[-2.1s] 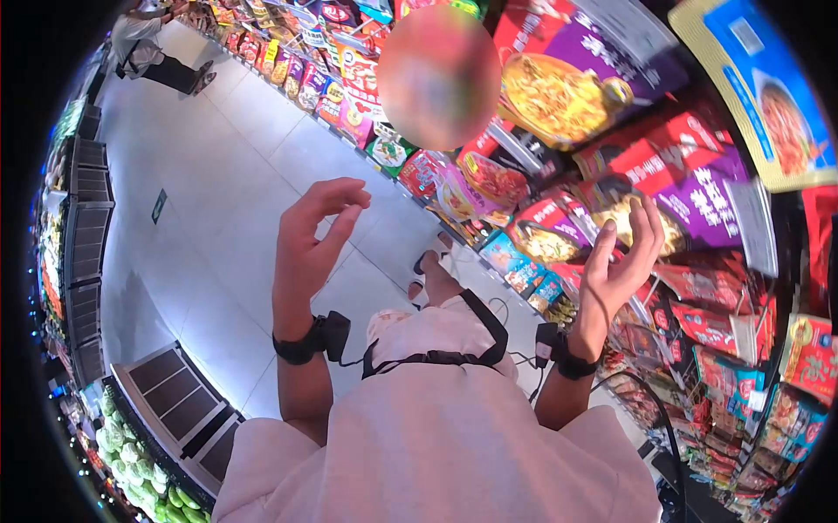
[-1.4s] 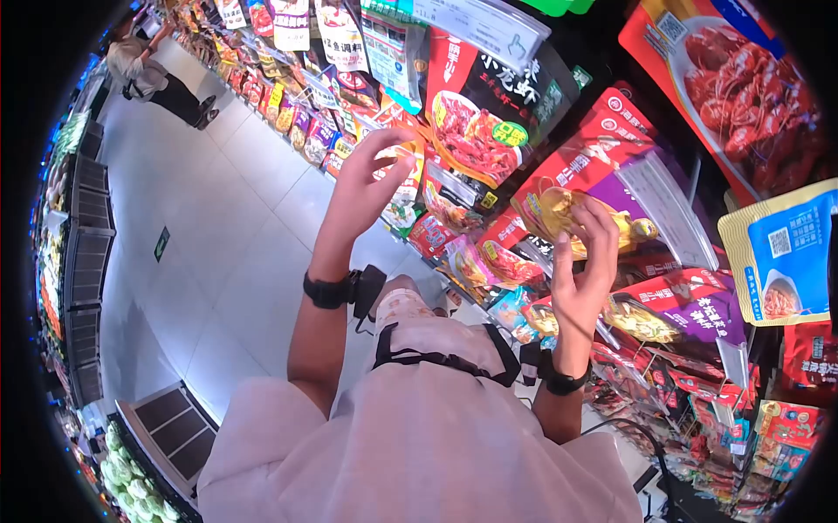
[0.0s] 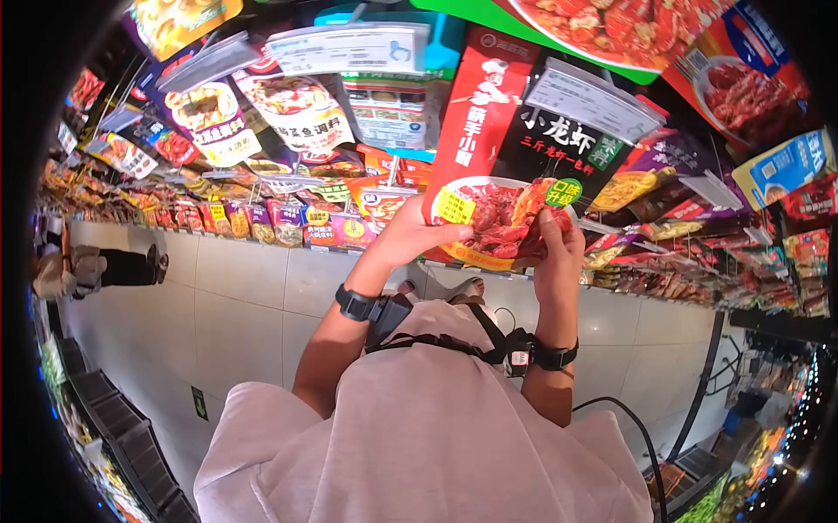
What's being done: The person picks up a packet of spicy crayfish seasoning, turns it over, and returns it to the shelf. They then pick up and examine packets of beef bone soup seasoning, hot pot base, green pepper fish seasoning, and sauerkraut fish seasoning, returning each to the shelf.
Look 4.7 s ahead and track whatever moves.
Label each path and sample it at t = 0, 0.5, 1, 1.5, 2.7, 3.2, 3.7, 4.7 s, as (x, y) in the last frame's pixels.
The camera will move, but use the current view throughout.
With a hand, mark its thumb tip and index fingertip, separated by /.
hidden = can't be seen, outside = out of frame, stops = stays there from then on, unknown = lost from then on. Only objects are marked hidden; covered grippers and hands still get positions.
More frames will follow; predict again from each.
red and black spicy crayfish seasoning packet: (521, 157) (522, 194) (487, 250) (505, 211) (463, 270) (487, 280) (478, 277) (466, 278)
left hand: (469, 232)/(474, 202) (449, 307)/(461, 256) (421, 317)/(437, 288) (436, 265)/(444, 234) (411, 325)/(426, 305) (428, 315)/(443, 313) (419, 306)/(432, 311) (412, 306)/(423, 303)
right hand: (551, 211)/(544, 204) (505, 304)/(518, 259) (475, 328)/(481, 291) (499, 275)/(499, 259) (502, 295)/(496, 312) (533, 303)/(521, 321) (537, 294)/(522, 308) (496, 310)/(488, 321)

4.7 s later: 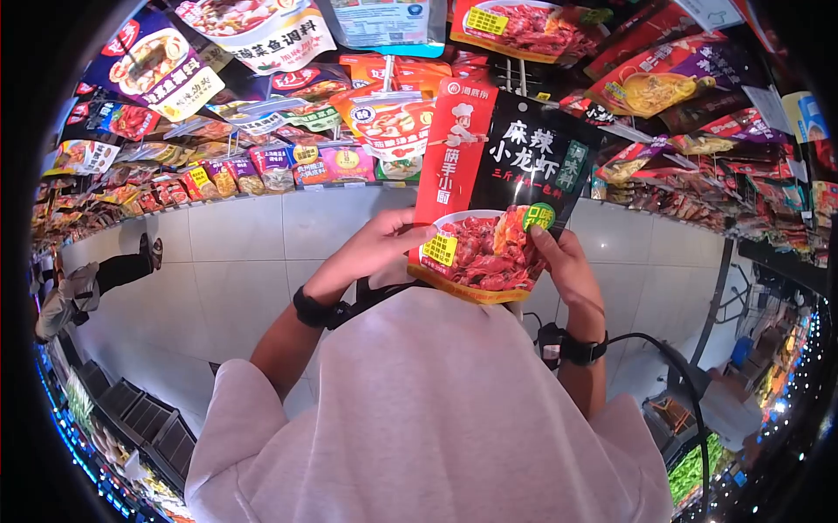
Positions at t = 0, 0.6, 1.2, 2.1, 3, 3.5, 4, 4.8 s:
red and black spicy crayfish seasoning packet: (500, 190) (477, 170) (433, 172) (438, 175) (435, 153) (435, 156) (385, 190) (484, 142)
left hand: (433, 231)/(445, 226) (404, 226)/(418, 217) (372, 228)/(389, 207) (368, 224)/(384, 215) (349, 186)/(356, 200) (374, 161)/(388, 157) (407, 172)/(471, 182) (438, 211)/(448, 180)
right hand: (534, 227)/(524, 240) (547, 200)/(519, 202) (521, 157)/(490, 170) (500, 183)/(498, 207) (514, 155)/(503, 183) (580, 134)/(497, 139) (491, 179)/(490, 196) (543, 172)/(539, 156)

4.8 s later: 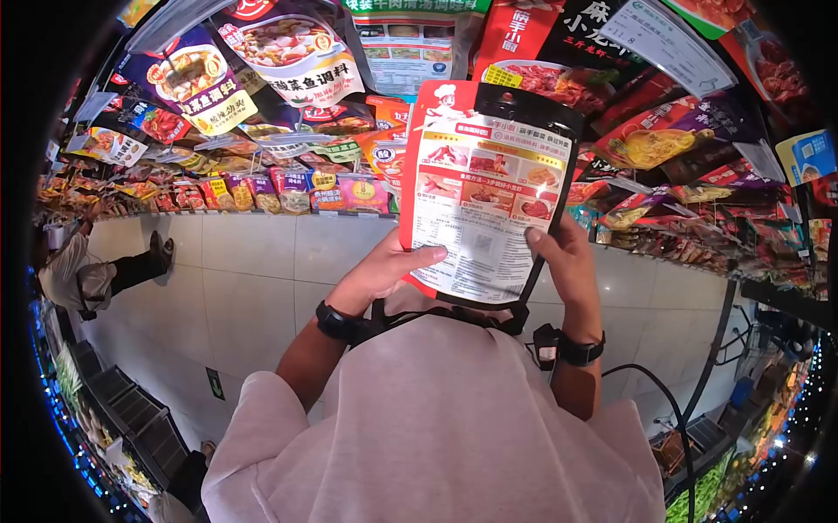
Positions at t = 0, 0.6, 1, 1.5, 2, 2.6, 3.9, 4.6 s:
red and black spicy crayfish seasoning packet: (487, 194) (516, 195) (506, 194) (500, 206) (499, 216) (510, 221) (517, 213) (532, 212)
left hand: (441, 253)/(453, 225) (464, 253)/(474, 225) (459, 257)/(469, 234) (430, 224)/(459, 237) (433, 244)/(453, 257) (452, 252)/(468, 251) (462, 237)/(476, 241) (477, 224)/(486, 232)
right hand: (537, 224)/(535, 208) (539, 246)/(531, 232) (568, 220)/(545, 223) (573, 223)/(552, 229) (574, 226)/(548, 229) (585, 236)/(560, 234) (582, 234)/(560, 232) (599, 229)/(578, 236)

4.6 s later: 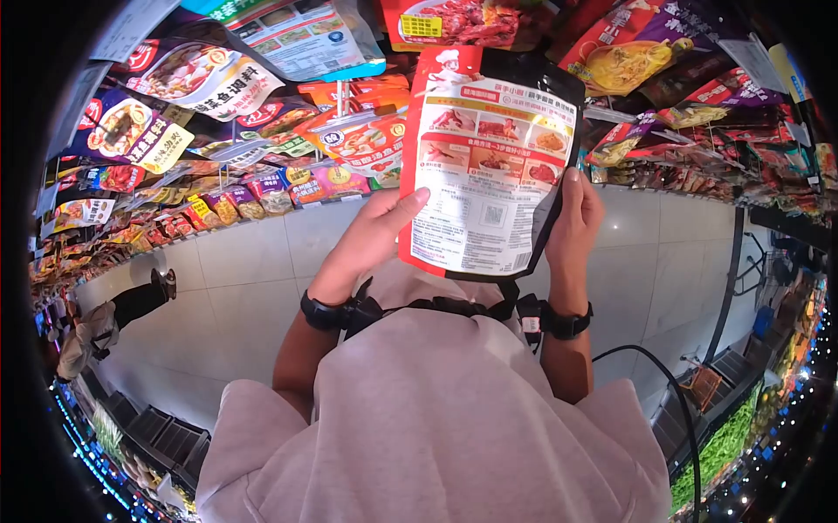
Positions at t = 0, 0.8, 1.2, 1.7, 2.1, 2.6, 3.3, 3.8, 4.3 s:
red and black spicy crayfish seasoning packet: (488, 165) (572, 156) (595, 159) (512, 117) (480, 33) (467, 6) outside outside outside
left hand: (424, 193)/(442, 197) (541, 207)/(537, 192) (579, 235)/(584, 210) (466, 224)/(460, 179) (445, 143)/(439, 108) (437, 108)/(435, 83) (441, 88)/(437, 65) (374, 95)/(385, 88) (381, 12)/(374, 8)
right hand: (574, 171)/(552, 183) (581, 189)/(575, 127) (605, 184)/(604, 146) (592, 84)/(572, 49) outside outside outside outside outside

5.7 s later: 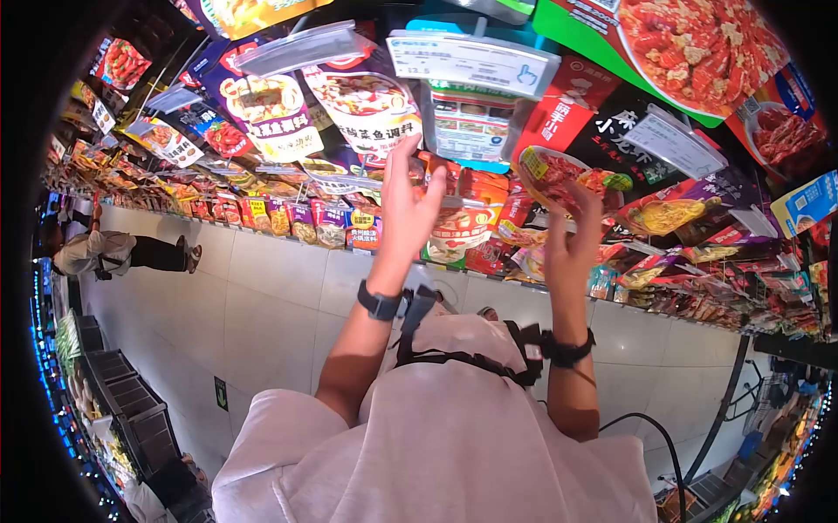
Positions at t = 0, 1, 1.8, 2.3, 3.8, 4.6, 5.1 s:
teal beef soup seasoning packet: (471, 111) (462, 197) (414, 268) (449, 256) (407, 282) (431, 286) (426, 252)
left hand: (439, 170)/(416, 135) (436, 269)/(434, 220) (404, 287)/(425, 273) (436, 315)/(446, 295) (379, 264)/(450, 298) (401, 299)/(432, 289) (417, 277)/(429, 247)
right hand: (561, 210)/(580, 190) (446, 269)/(470, 221) (455, 301)/(469, 267) (456, 277)/(471, 250) (449, 273)/(447, 265) (472, 270)/(467, 267) (467, 289)/(501, 254)

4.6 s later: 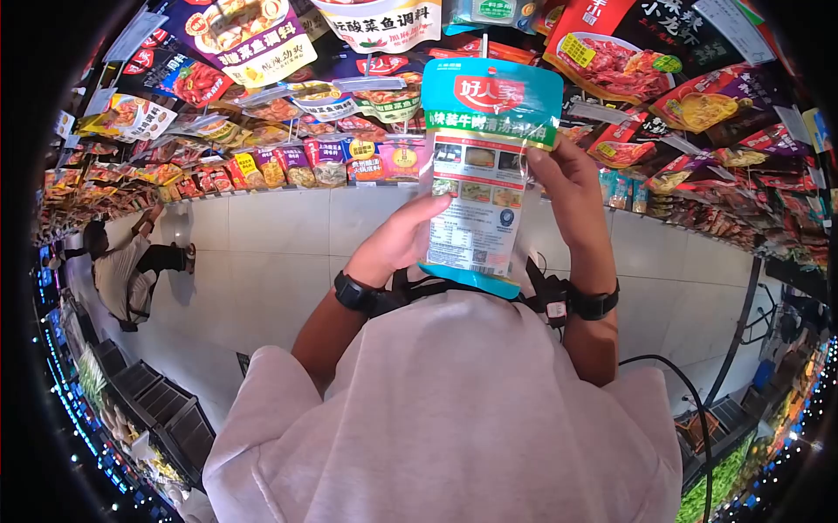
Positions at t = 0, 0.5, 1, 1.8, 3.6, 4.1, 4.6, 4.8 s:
teal beef soup seasoning packet: (482, 177) (469, 138) (512, 91) (490, 16) hidden hidden (504, 27) (495, 28)
left hand: (446, 197)/(476, 186) (463, 166)/(468, 136) (486, 146)/(467, 91) (481, 60)/(464, 25) unknown
right hand: (533, 150)/(522, 150) (525, 177)/(556, 135) (539, 143)/(542, 104) outside unknown

